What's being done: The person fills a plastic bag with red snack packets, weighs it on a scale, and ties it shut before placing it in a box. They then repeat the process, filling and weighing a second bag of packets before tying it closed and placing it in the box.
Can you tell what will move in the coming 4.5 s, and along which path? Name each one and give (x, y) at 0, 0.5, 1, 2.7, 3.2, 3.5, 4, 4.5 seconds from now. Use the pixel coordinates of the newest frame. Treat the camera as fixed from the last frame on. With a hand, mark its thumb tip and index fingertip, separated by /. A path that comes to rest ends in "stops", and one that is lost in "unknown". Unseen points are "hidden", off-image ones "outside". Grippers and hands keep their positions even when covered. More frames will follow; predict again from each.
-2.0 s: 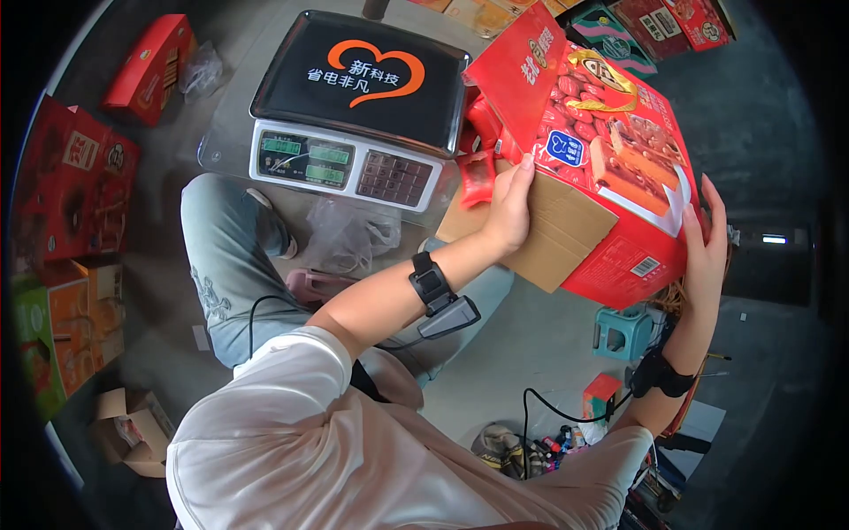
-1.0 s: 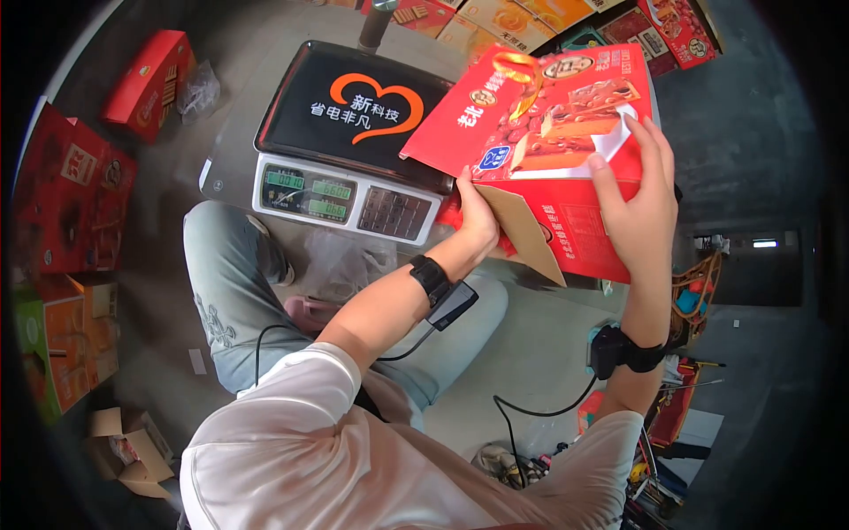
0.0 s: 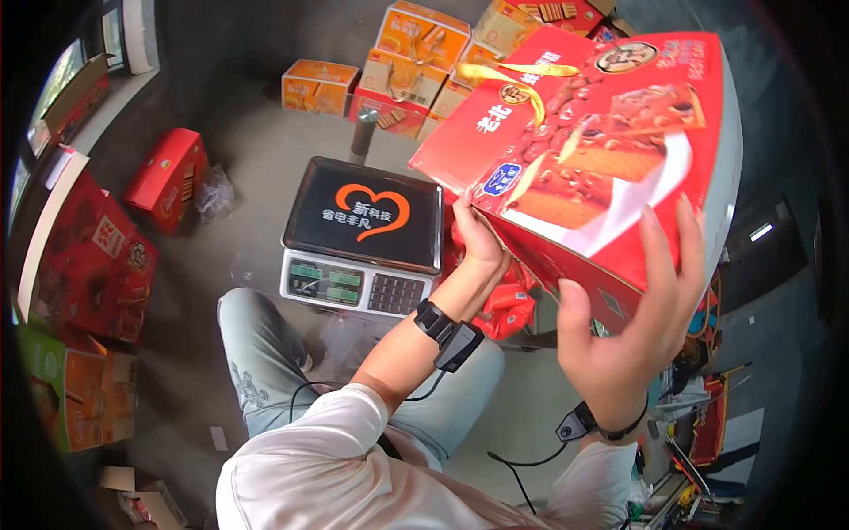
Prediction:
red cardboard gift box: (584, 166) (459, 86) (115, 197) hidden (208, 458) (206, 451) (188, 443) (188, 443)
left hand: (465, 188)/(498, 168) (348, 90)/(296, 123) (110, 313)/(62, 335) unknown
right hand: (589, 276)/(653, 211) (542, 477)/(591, 431) outside unknown

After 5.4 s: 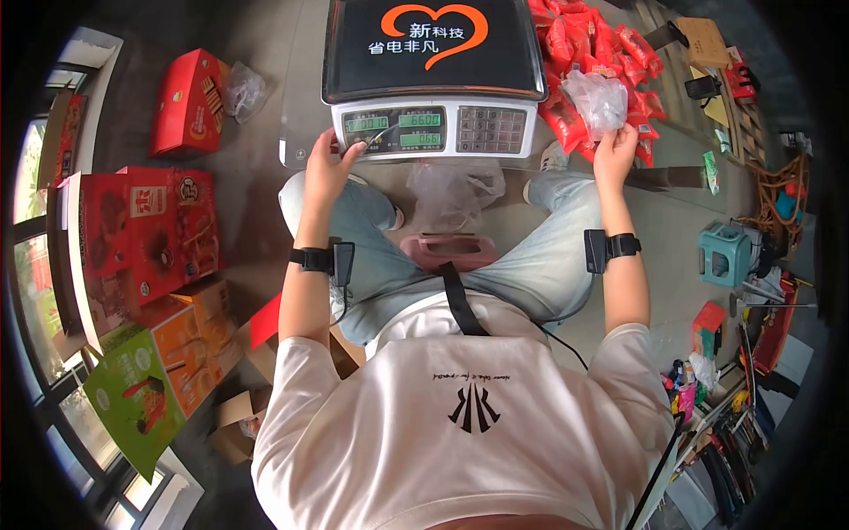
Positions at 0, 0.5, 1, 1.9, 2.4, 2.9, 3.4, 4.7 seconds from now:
clear plastic bag: (597, 102) (540, 161) hidden hidden (483, 214) (425, 51) (432, 51) (454, 116)
red snack packet: hidden hidden (580, 215) (597, 240) (606, 255) (620, 125) (461, 8) (485, 35)
left hand: (362, 147)/(340, 130) (370, 163)/(333, 120) (497, 236)/(482, 224) (474, 236)/(471, 225) (489, 213)/(489, 203) (399, 52)/(404, 33) (407, 73)/(401, 47) (375, 188)/(382, 96)
right hand: (613, 125)/(618, 120) (646, 217)/(650, 215) (556, 246)/(555, 245) (565, 207)/(567, 205) (588, 252)/(589, 252) (630, 150)/(637, 115) (448, 56)/(463, 15) (410, 121)/(391, 121)

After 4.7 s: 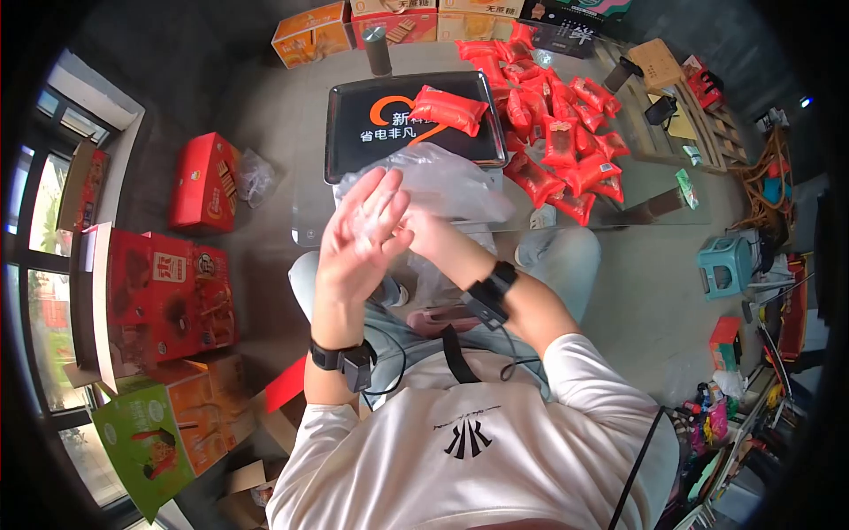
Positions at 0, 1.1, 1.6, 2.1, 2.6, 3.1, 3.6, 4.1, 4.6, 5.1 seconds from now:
clear plastic bag: (431, 188) (370, 118) (346, 130) (387, 81) (382, 118) (378, 137) (389, 137) (396, 140) (372, 105) (389, 109)
red snack packet: (448, 110) (448, 110) (454, 110) (454, 179) (374, 112) (348, 117) stops
pair of red snack packets: hidden hidden hidden hidden hidden (510, 178) (529, 169) (467, 222) (416, 115) (425, 159)
left hand: (366, 235)/(368, 174) (293, 168)/(307, 168) (312, 139)/(306, 157) (468, 123)/(455, 121) (330, 142)/(338, 140) (346, 176)/(342, 175) (347, 187)/(342, 189) (348, 161)/(354, 168) (372, 137)/(346, 135) (374, 154)/(373, 158)
right hand: (397, 196)/(383, 198) (477, 86)/(478, 71) (463, 126)/(489, 106) (445, 138)/(448, 121) (368, 84)/(388, 77) (518, 189)/(522, 182) (522, 187)/(539, 164) (473, 232)/(472, 194) (395, 111)/(405, 118) (421, 164)/(423, 124)

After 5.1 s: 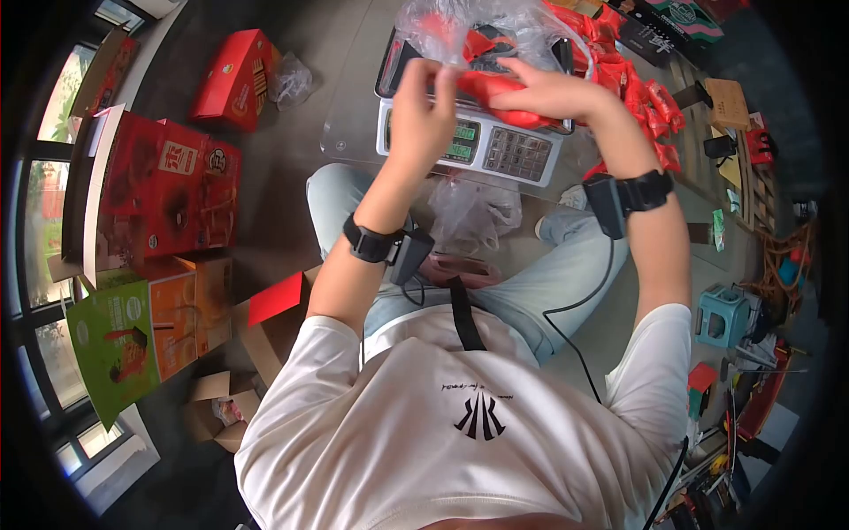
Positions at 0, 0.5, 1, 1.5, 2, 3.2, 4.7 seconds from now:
clear plastic bag: (484, 33) (465, 31) (487, 42) (494, 50) (493, 43) (492, 51) (502, 56)
pair of red snack packets: (504, 98) (498, 60) (489, 40) (489, 40) (489, 40) (489, 40) hidden
red snack packet: hidden hidden (615, 187) (608, 175) (570, 129) hidden hidden
red snack packet: hidden hidden (640, 167) (640, 167) (640, 167) (620, 178) (519, 62)
left hand: (453, 73)/(449, 78) (429, 95)/(408, 81) (407, 61)/(419, 81) (409, 84)/(425, 98) (427, 87)/(436, 102) (426, 101)/(437, 105) (453, 110)/(442, 63)
right hand: (498, 101)/(505, 63) (502, 77)/(507, 47) (517, 79)/(528, 61) (596, 188)/(616, 168) (560, 145)/(584, 112) (609, 204)/(613, 173) (580, 141)/(604, 135)

